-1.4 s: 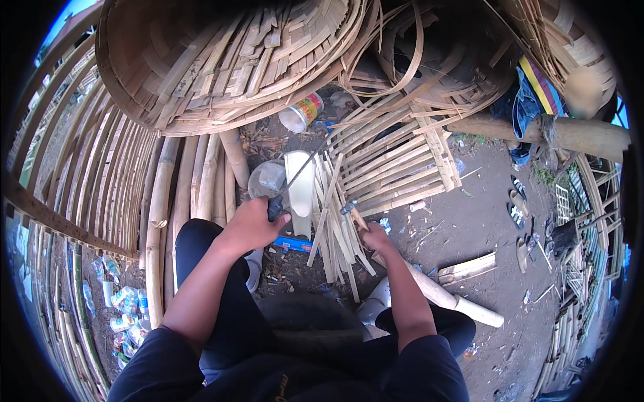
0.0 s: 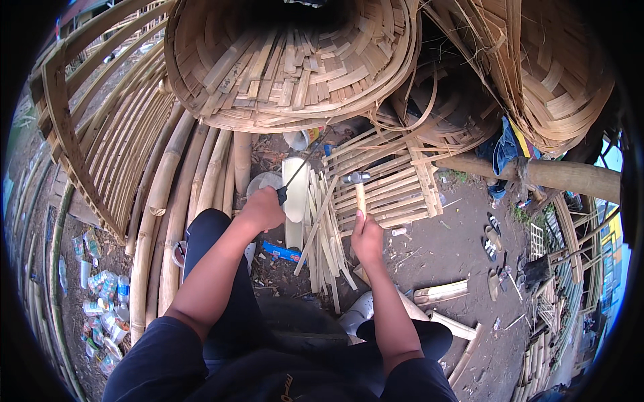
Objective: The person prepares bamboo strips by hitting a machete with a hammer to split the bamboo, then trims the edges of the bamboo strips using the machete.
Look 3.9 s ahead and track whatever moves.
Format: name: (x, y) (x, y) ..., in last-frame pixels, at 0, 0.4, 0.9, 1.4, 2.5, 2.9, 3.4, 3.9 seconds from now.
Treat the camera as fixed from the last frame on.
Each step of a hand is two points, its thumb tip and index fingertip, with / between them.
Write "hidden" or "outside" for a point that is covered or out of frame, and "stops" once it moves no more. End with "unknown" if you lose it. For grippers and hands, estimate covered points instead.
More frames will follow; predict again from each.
black-handled machete: (300, 169) (309, 190) (319, 195) (320, 193) (323, 195) (322, 193) (318, 191) (318, 199)
wooden-handled ball-peen hammer: (361, 202) (354, 193) (355, 197) (372, 193) (361, 191) (367, 196) (370, 193) (360, 198)
pale split bamboo section: (295, 191) (309, 199) (318, 203) (318, 203) (328, 202) (328, 202) (326, 199) (338, 202)
left hand: (276, 216)/(269, 209) (282, 225)/(277, 222) (288, 230)/(287, 228) (288, 228)/(283, 221) (287, 226)/(281, 221) (282, 225)/(278, 221) (280, 222)/(277, 218) (294, 222)/(292, 209)
right hand: (358, 211)/(359, 223) (356, 204)/(360, 216) (359, 206)/(364, 215) (375, 204)/(379, 215) (368, 204)/(373, 212) (371, 207)/(375, 216) (375, 205)/(379, 217) (364, 210)/(368, 220)

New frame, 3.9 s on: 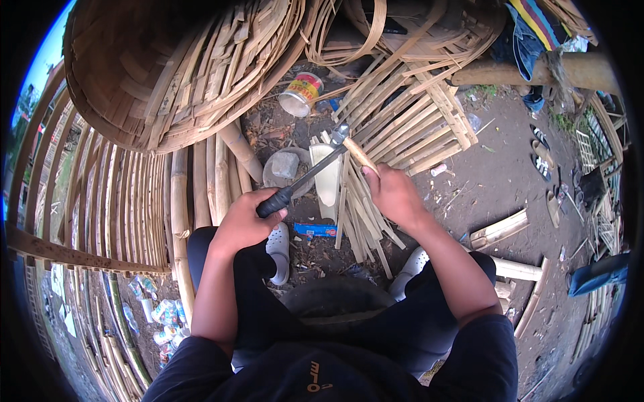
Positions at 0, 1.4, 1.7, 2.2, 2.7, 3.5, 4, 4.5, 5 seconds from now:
black-handled machete: (306, 178) (310, 157) (324, 172) (321, 172) (322, 175) (326, 181) (323, 185) (299, 167) (318, 183)
wooden-handled ball-peen hammer: (361, 157) (388, 143) (382, 153) (406, 133) (386, 155) (379, 174) (372, 166) (382, 181) (382, 175)
pale split bamboo section: (326, 176) (314, 169) (332, 173) (323, 176) (325, 175) (332, 177) (332, 179) (303, 168) (325, 176)
left hand: (285, 214)/(281, 200) (282, 197)/(275, 189) (298, 205)/(289, 193) (292, 211)/(282, 195) (292, 211)/(285, 198) (300, 214)/(292, 197) (300, 217)/(292, 201) (282, 205)/(273, 191) (297, 216)/(289, 201)
right hand: (368, 171)/(381, 180) (396, 163)/(406, 172) (388, 168)/(396, 177) (402, 151)/(407, 163) (387, 174)/(399, 182) (382, 189)/(392, 195) (377, 182)/(385, 190) (386, 197)/(392, 204) (383, 191)/(388, 197)

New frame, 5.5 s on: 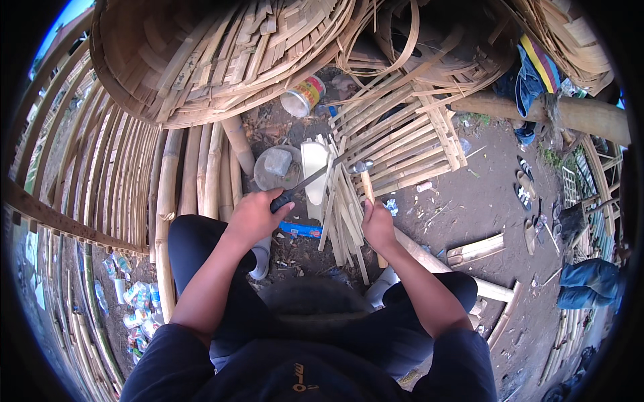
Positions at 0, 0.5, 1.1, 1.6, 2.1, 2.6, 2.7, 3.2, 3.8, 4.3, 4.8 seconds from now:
black-handled machete: (311, 179) (309, 188) (312, 187) (310, 189) (289, 168) (301, 174) (295, 177) (303, 174) (302, 172) (318, 190) (309, 191)
wooden-handled ball-peen hammer: (368, 191) (438, 184) (448, 196) (498, 156) (422, 150) (379, 196) (409, 167) (373, 216) (370, 226) (389, 187) (496, 162)
pale split bamboo section: (315, 174) (317, 177) (320, 174) (319, 175) (290, 167) (303, 169) (300, 171) (306, 167) (305, 167) (325, 179) (313, 178)
left hand: (290, 210)/(283, 195) (285, 215)/(275, 210) (287, 218)/(279, 213) (284, 217)/(275, 212) (266, 205)/(257, 203) (267, 205)/(264, 199) (262, 208)/(258, 203) (270, 202)/(269, 196) (269, 199)/(267, 192) (274, 210)/(272, 202) (266, 213)/(264, 204)
right hand: (367, 202)/(371, 210) (406, 179)/(407, 182) (424, 188)/(416, 188) (468, 161)/(458, 163) (415, 167)/(414, 181) (375, 208)/(376, 215) (400, 181)/(398, 191) (373, 219)/(376, 225) (375, 228)/(379, 234) (380, 203)/(385, 210) (472, 169)/(456, 180)

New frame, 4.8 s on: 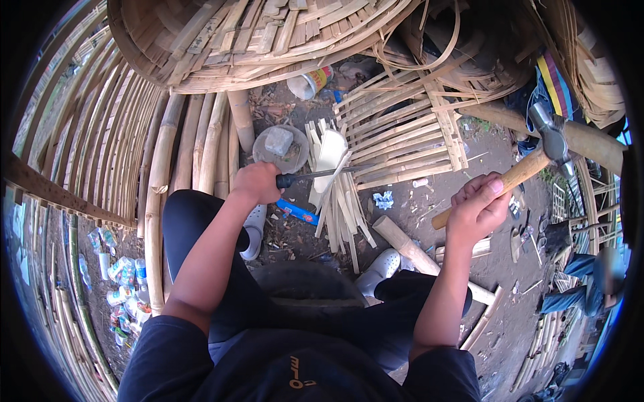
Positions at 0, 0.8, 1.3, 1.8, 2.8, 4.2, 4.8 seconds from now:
black-handled machete: (324, 174) (331, 177) (327, 181) (322, 181) (312, 157) (325, 180) (337, 197)
wooden-handled ball-peen hammer: (516, 176) (376, 205) (471, 174) (504, 139) (339, 246) (359, 188) (354, 182)
pale split bamboo section: (330, 162) (341, 163) (337, 165) (333, 164) (312, 141) (336, 156) (358, 174)
left hand: (277, 190)/(276, 181) (289, 193)/(284, 185) (286, 204)/(278, 190) (281, 200)/(274, 191) (285, 189)/(278, 180) (293, 202)/(285, 194) (300, 214)/(295, 207)
right hand: (495, 178)/(477, 185) (373, 216)/(376, 223) (445, 174)/(438, 181) (486, 151)/(473, 166) (335, 249)/(341, 256) (361, 206)/(366, 213) (357, 199)/(362, 204)

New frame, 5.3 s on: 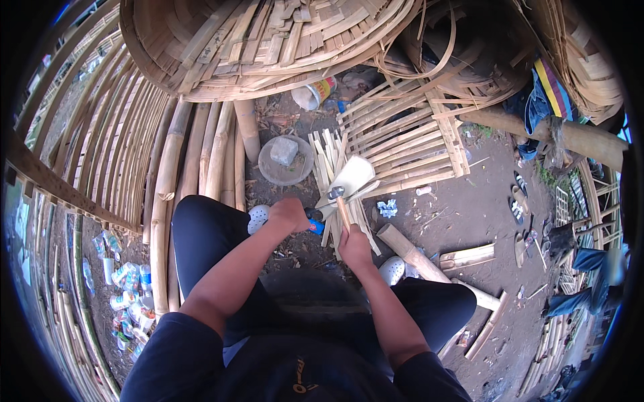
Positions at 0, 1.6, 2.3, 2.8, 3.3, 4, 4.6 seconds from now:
wooden-handled ball-peen hammer: (344, 214) (427, 225) (344, 215) (439, 231) (473, 199) (409, 208) (410, 207)
pale split bamboo section: (352, 179) (339, 167) stops
right hand: (345, 228)/(350, 230) (397, 210)/(394, 212) (354, 225)/(358, 230) (410, 214)/(408, 210) (440, 189)/(432, 188) (379, 203)/(381, 201) (381, 205)/(381, 208)

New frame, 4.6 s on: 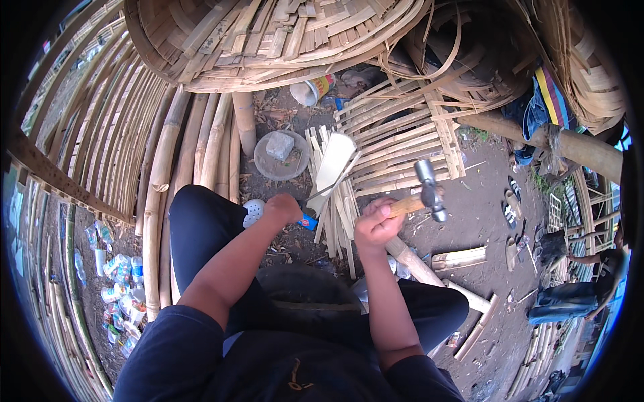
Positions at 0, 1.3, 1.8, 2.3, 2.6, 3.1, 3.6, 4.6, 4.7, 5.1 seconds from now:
black-handled machete: (322, 191) (324, 186) (320, 191) (318, 193) (321, 199) (322, 196) (317, 194) (314, 198) (314, 197) (309, 186)
wooden-handled ball-peen hammer: (406, 206) (366, 209) (476, 197) (405, 155) (338, 216) (446, 219) (461, 181) (362, 180) (423, 165) (368, 207)
pale split bamboo section: (335, 164) (330, 160) (332, 163) (328, 166) (339, 169) (338, 165) (331, 163) (331, 165) (329, 164) (312, 156)
right hand: (378, 203)/(378, 206) (356, 214)/(359, 215) (446, 192)/(434, 197) (391, 180)/(393, 187) (340, 222)/(345, 226) (406, 201)/(404, 203) (422, 185)/(418, 191) (354, 200)/(356, 205) (391, 180)/(388, 186) (359, 219)/(359, 226)

